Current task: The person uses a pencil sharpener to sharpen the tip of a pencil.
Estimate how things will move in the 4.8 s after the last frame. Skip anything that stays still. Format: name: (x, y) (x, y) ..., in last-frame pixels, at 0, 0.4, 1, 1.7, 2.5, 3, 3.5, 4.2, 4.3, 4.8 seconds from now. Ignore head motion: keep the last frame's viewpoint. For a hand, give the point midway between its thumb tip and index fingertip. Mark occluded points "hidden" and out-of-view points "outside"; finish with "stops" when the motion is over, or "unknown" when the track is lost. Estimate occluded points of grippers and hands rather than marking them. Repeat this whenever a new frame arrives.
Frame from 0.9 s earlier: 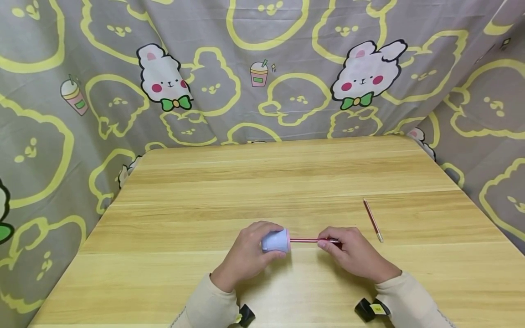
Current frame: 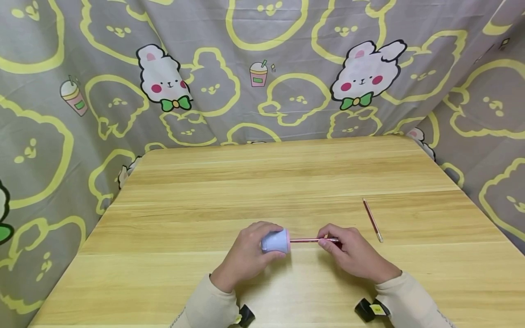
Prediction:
red striped pencil: (313, 241) (312, 241) (311, 241) (311, 242) (316, 235) (324, 231) (328, 222) (342, 204) (345, 202) (353, 197)
right hand: (321, 245) (320, 246) (317, 245) (316, 247) (328, 240) (338, 234) (343, 228) (349, 217) (350, 216) (354, 212)

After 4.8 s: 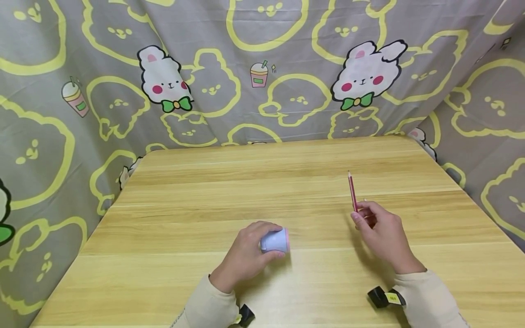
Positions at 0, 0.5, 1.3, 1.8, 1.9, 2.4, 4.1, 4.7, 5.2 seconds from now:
red striped pencil: (354, 198) (354, 202) (349, 213) (350, 219) (350, 221) (352, 223) (352, 218) stops
right hand: (355, 213) (356, 213) (352, 220) (352, 225) (352, 226) (352, 229) (376, 225) (382, 231) (382, 225)

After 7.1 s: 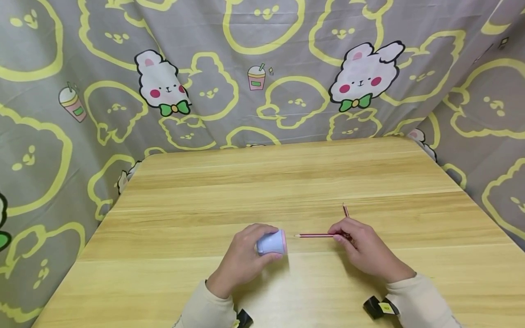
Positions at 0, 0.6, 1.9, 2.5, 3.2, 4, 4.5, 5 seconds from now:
red striped pencil: (322, 236) (317, 239) (312, 243) stops
right hand: (334, 238) (329, 242) (318, 246) stops

